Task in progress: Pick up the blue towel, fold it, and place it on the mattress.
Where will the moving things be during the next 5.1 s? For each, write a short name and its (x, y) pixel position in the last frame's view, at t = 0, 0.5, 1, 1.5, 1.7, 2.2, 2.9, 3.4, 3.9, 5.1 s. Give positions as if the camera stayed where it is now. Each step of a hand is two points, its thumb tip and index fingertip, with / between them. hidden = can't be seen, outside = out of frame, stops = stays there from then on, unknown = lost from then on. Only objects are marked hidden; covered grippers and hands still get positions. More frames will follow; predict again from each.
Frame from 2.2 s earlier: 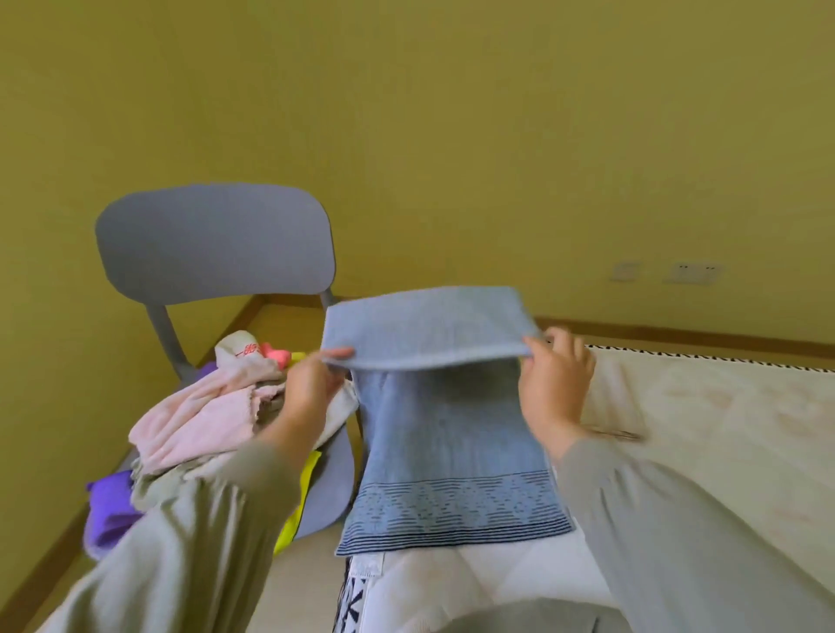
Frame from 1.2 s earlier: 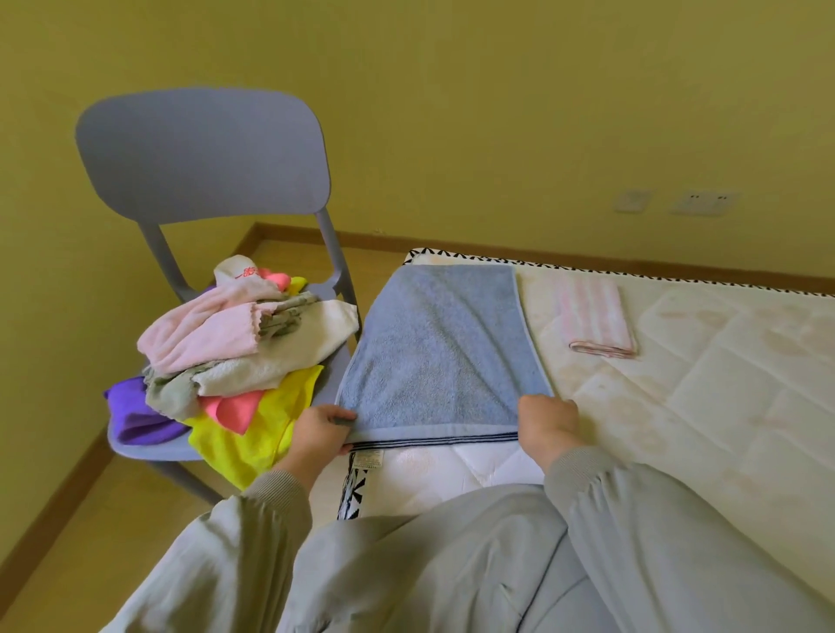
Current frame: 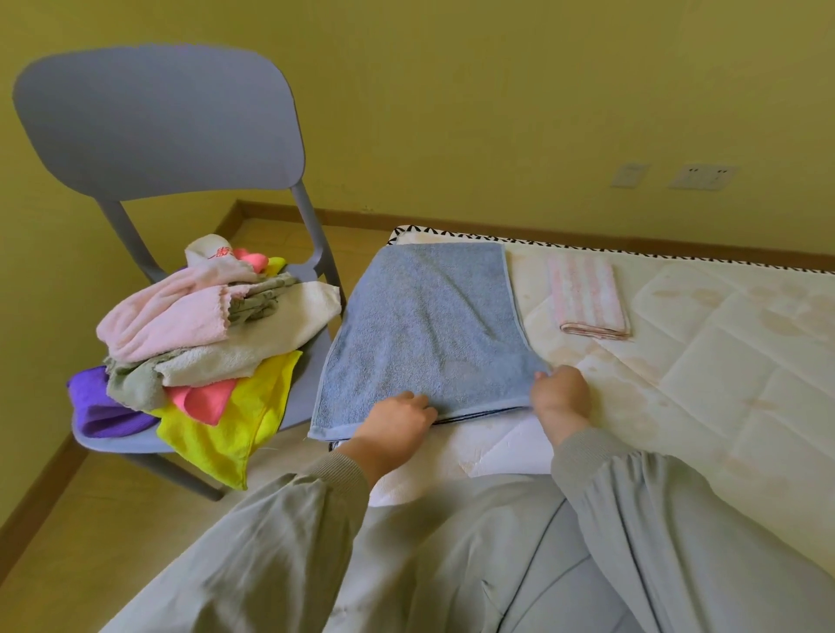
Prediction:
blue towel: (431, 337) (431, 338) (430, 335) (407, 328) (402, 327) (405, 323) (404, 324) (402, 325) (405, 326) (361, 298)
left hand: (414, 415)/(421, 415) (403, 414)/(413, 401) (377, 408)/(386, 403) (400, 398)/(405, 378) (420, 392)/(425, 366) (425, 369)/(424, 350) (424, 364)/(432, 363) (422, 370)/(430, 373) (428, 379)/(437, 375) (319, 41)/(291, 106)
right hand: (541, 380)/(548, 387) (467, 402)/(468, 396) (508, 398)/(494, 390) (454, 372)/(469, 380) (450, 373)/(466, 372) (453, 372)/(460, 361) (451, 367)/(455, 361) (451, 372)/(453, 368) (450, 371)/(454, 369) (359, 133)/(361, 127)

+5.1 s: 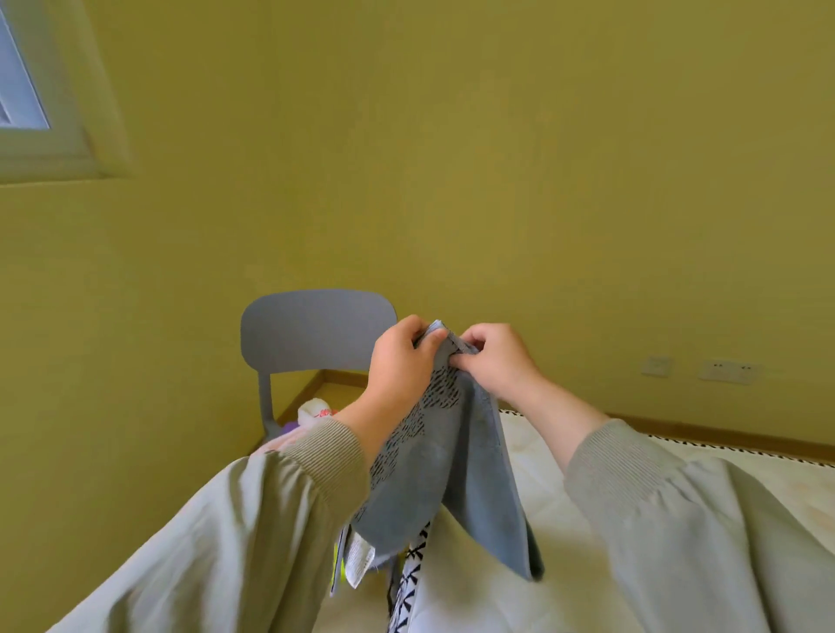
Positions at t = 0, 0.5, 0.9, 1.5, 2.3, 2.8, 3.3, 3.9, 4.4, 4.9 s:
blue towel: (446, 450) (410, 439) (425, 431) (479, 488) (494, 475) (492, 492) (488, 494) (489, 498) (485, 494) (491, 499)
left hand: (438, 326)/(422, 350) (327, 265)/(323, 291) (280, 308)/(282, 320) (339, 333)/(336, 347) (401, 372)/(408, 381) (401, 497)/(407, 493) (390, 512)/(408, 500) (387, 519)/(405, 507) (441, 502)/(442, 485) (476, 511)/(473, 481)
right hand: (451, 360)/(453, 359) (509, 362)/(503, 367) (577, 350)/(575, 346) (652, 365)/(647, 360) (583, 396)/(579, 387) (595, 522)/(591, 520) (591, 527)/(591, 535) (595, 551)/(595, 564) (557, 517)/(565, 495) (497, 495)/(501, 462)

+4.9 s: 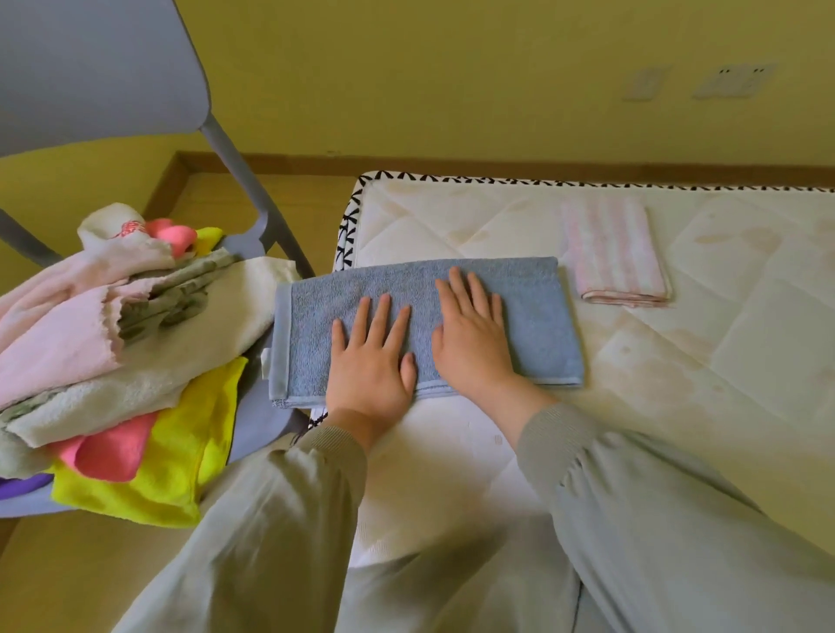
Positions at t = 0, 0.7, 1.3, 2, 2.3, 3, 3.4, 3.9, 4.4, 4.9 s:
blue towel: (425, 329) (425, 329) (425, 329) (425, 329) (425, 329) (426, 331) (419, 325) (368, 325) (270, 417) hidden
left hand: (409, 350)/(402, 306) (412, 352)/(397, 305) (419, 318)/(413, 274) (423, 350)/(412, 305) (422, 350)/(412, 304) (422, 345)/(415, 300) (424, 352)/(411, 301) (348, 228)/(302, 130) unknown
right hand: (438, 320)/(442, 272) (463, 318)/(477, 277) (466, 317)/(481, 277) (471, 318)/(488, 278) (528, 333)/(565, 304) (533, 300)/(537, 312) (511, 286)/(516, 286) (394, 219)/(386, 206) unknown

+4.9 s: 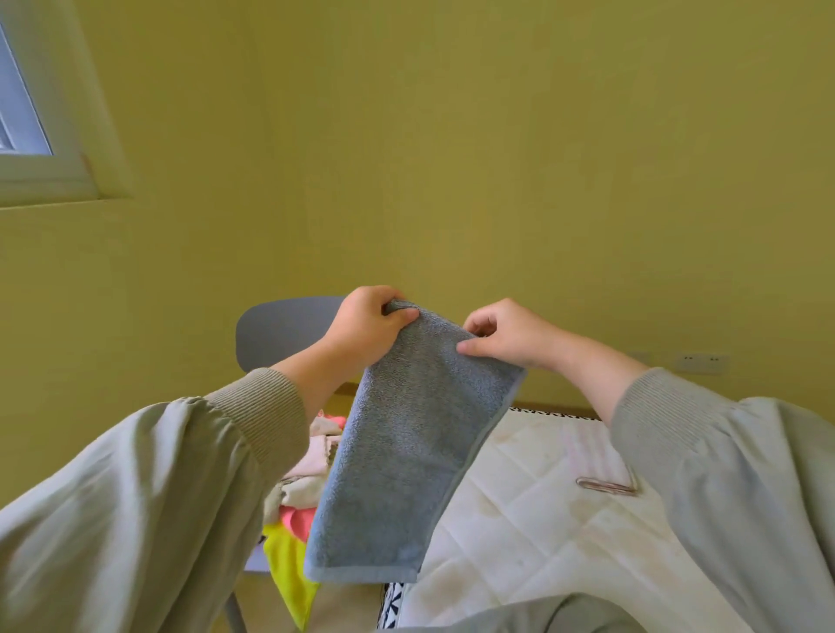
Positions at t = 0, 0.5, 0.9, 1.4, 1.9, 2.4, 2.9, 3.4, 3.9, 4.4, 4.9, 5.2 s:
blue towel: (407, 441) (423, 440) (428, 455) (420, 452) (418, 436) (447, 441) (473, 470) (474, 503) (476, 520) (477, 528) stops
left hand: (414, 307)/(404, 321) (364, 331)/(386, 323) (368, 342)/(378, 334) (352, 341)/(357, 338) (346, 325)/(331, 333) (400, 358)/(402, 354) (425, 388)/(430, 394) (436, 415)/(442, 416) (438, 460)/(440, 456) (434, 455)/(442, 420) (422, 476)/(438, 461) (439, 495)/(436, 491)
right hand: (455, 349)/(463, 351) (457, 343)/(472, 347) (470, 352)/(476, 349) (470, 350)/(470, 347) (465, 317)/(467, 324) (502, 334)/(514, 346) (511, 395)/(521, 400) (502, 413)/(499, 414) (503, 463)/(502, 453) (501, 465)/(501, 438) (522, 487)/(505, 467) (499, 498)/(501, 481)

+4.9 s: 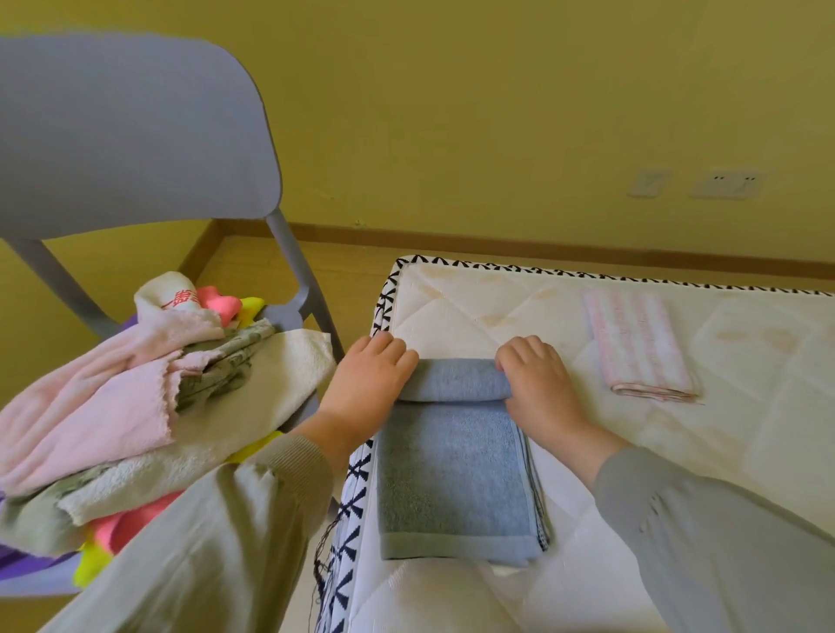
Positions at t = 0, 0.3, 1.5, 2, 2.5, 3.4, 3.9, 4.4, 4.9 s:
blue towel: (457, 457) (456, 459) (455, 456) (455, 450) (456, 456) (444, 460) (446, 457) (449, 477) (454, 459)
left hand: (370, 397)/(397, 375) (400, 432)/(394, 418) (416, 431)/(408, 409) (415, 418)/(406, 387) (411, 444)/(403, 425) (426, 430)/(416, 447) (452, 452)/(411, 427) (423, 486)/(429, 443) (403, 480)/(409, 438)
right hand: (531, 402)/(506, 376) (494, 421)/(496, 391) (479, 429)/(490, 403) (489, 416)/(488, 390) (488, 419)/(486, 397) (460, 443)/(472, 451) (457, 440)/(471, 427) (475, 500)/(461, 444) (489, 488)/(490, 434)

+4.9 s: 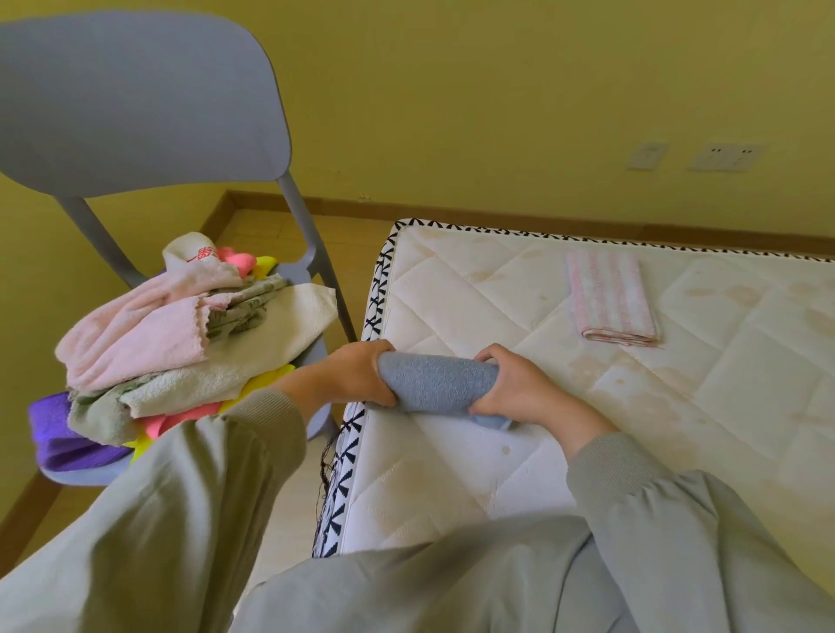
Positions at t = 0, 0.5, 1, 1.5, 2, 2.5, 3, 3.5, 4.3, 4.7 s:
blue towel: (440, 385) (450, 380) (473, 389) (570, 345) (720, 278) (711, 281) (708, 289) (701, 289) (707, 293) (707, 293)
left hand: (396, 401)/(403, 369) (407, 398)/(407, 360) (407, 382)/(426, 345) (500, 306)/(494, 290) (560, 345)/(533, 316) (564, 342)/(548, 306) (566, 342)/(550, 306) (565, 343)/(550, 307) (563, 344)/(548, 308) (560, 328)/(543, 301)
right hand: (468, 407)/(472, 366) (482, 387)/(480, 360) (474, 389)/(465, 378) (535, 343)/(530, 341) (672, 281)/(670, 282) (676, 285)/(675, 288) (661, 287)/(674, 253) (674, 276)/(684, 248) (664, 284)/(677, 257) (648, 304)/(660, 277)

